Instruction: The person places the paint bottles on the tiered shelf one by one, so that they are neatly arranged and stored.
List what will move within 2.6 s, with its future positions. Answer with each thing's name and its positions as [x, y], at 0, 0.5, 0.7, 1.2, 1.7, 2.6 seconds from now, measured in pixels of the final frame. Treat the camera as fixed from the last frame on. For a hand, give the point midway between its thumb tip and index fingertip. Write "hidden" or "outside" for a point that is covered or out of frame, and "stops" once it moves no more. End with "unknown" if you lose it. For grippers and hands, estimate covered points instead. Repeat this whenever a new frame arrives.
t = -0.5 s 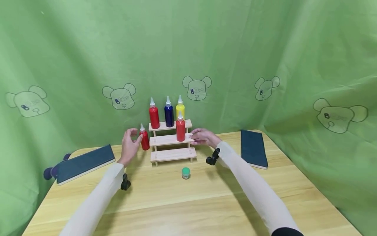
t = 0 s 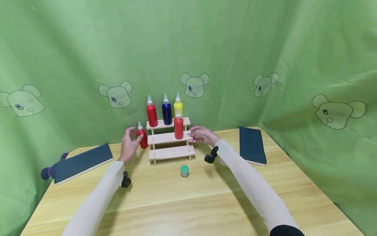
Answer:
red paint bottle: [143, 137] [142, 137] [142, 137] [137, 133] [143, 127] [167, 128]
left hand: [149, 131] [152, 131] [152, 132] [146, 127] [152, 120] [176, 122]

